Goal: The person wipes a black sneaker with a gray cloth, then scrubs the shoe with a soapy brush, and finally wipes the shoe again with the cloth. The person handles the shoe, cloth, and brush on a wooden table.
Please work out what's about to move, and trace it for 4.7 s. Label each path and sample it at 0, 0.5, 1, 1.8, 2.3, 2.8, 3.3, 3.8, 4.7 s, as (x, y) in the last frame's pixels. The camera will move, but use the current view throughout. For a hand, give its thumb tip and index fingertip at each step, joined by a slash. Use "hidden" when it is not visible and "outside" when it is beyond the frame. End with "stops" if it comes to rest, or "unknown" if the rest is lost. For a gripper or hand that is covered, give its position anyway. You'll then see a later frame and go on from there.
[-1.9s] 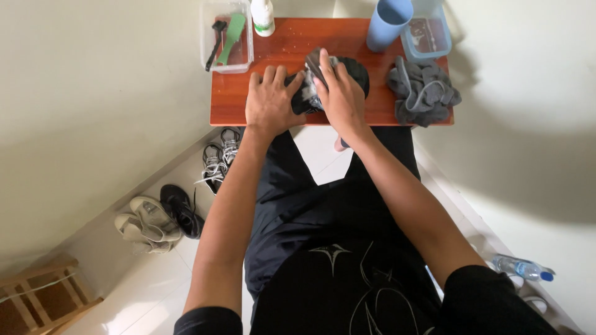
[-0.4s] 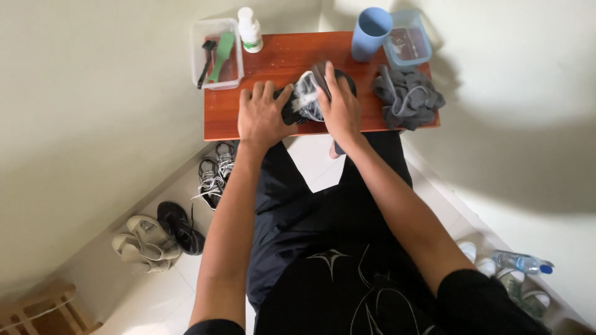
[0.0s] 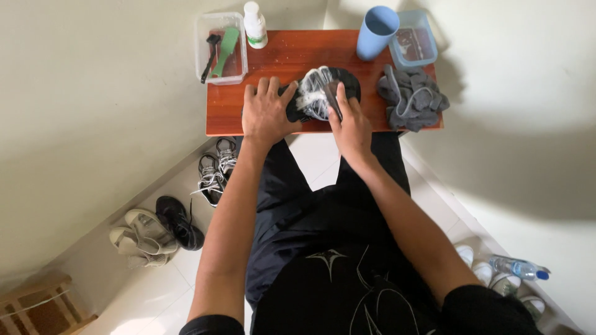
dark wooden scrub brush: (333, 100) (323, 99) (311, 105) (334, 95) (338, 95) (333, 106) (329, 111) (321, 119) (333, 88)
right hand: (330, 110)/(340, 84) (317, 109)/(323, 83) (307, 117)/(312, 90) (329, 104)/(340, 77) (333, 102)/(345, 77) (327, 112)/(340, 87) (322, 121)/(336, 95) (315, 132)/(323, 108) (329, 99)/(340, 73)

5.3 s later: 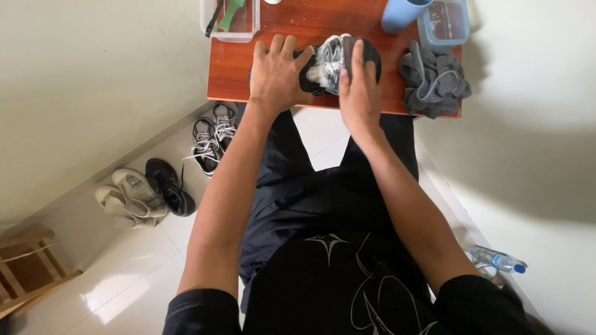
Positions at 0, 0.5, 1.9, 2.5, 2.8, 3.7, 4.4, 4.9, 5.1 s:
dark wooden scrub brush: (352, 59) (339, 70) (359, 61) (337, 70) (333, 71) (328, 74) (335, 73) (356, 64) (342, 70)
left hand: (312, 96)/(308, 49) (313, 92)/(307, 49) (313, 93)/(306, 48) (323, 93)/(306, 47) (321, 94)/(307, 48) (302, 104)/(299, 44) (300, 100)/(298, 48) stops
right hand: (344, 69)/(363, 41) (335, 87)/(332, 61) (334, 66)/(351, 53) (314, 76)/(329, 61) (311, 77)/(326, 64) (303, 80)/(316, 64) (312, 79)/(325, 64) (333, 66)/(348, 56) (320, 74)/(335, 61)

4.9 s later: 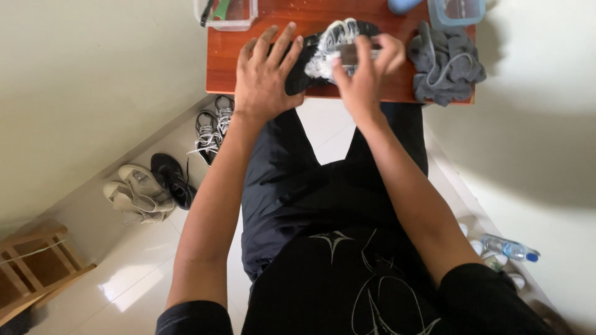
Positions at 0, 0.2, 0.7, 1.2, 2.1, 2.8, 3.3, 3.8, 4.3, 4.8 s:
dark wooden scrub brush: (362, 52) (347, 60) (348, 62) (368, 48) (339, 42) (362, 19) (332, 61) (370, 41) (351, 73) (355, 86)
right hand: (337, 56)/(353, 45) (324, 65)/(339, 50) (323, 67)/(340, 52) (341, 50)/(362, 39) (309, 54)/(326, 36) (333, 24)/(352, 6) (307, 73)/(320, 56) (342, 44)/(360, 31) (327, 80)/(340, 68) (330, 93)/(345, 82)

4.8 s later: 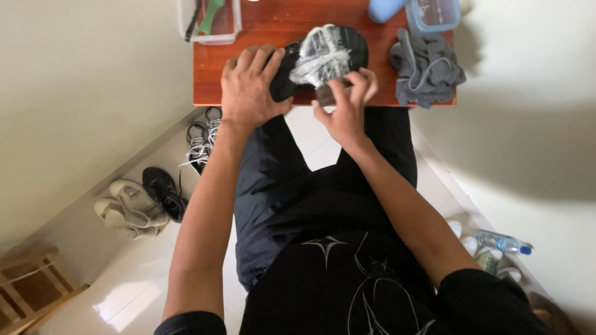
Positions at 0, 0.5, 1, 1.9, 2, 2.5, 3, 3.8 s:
black sneaker: (300, 65) (299, 64) (298, 64) (300, 64) (299, 64) (300, 63) (299, 65) (299, 46)
dark wooden scrub brush: (339, 91) (344, 76) (345, 52) (349, 51) (345, 54) (319, 66) (377, 26) outside
left hand: (291, 100)/(279, 50) (289, 98)/(279, 50) (288, 100)/(279, 50) (290, 99)/(279, 51) (289, 98)/(277, 50) (291, 97)/(279, 51) (293, 97)/(283, 51) (291, 28)/(271, 5)
right hand: (315, 99)/(329, 88) (316, 83)/(330, 73) (318, 56)/(335, 43) (323, 56)/(340, 41) (319, 57)/(335, 44) (295, 72)/(308, 56) (377, 29)/(387, 10) outside

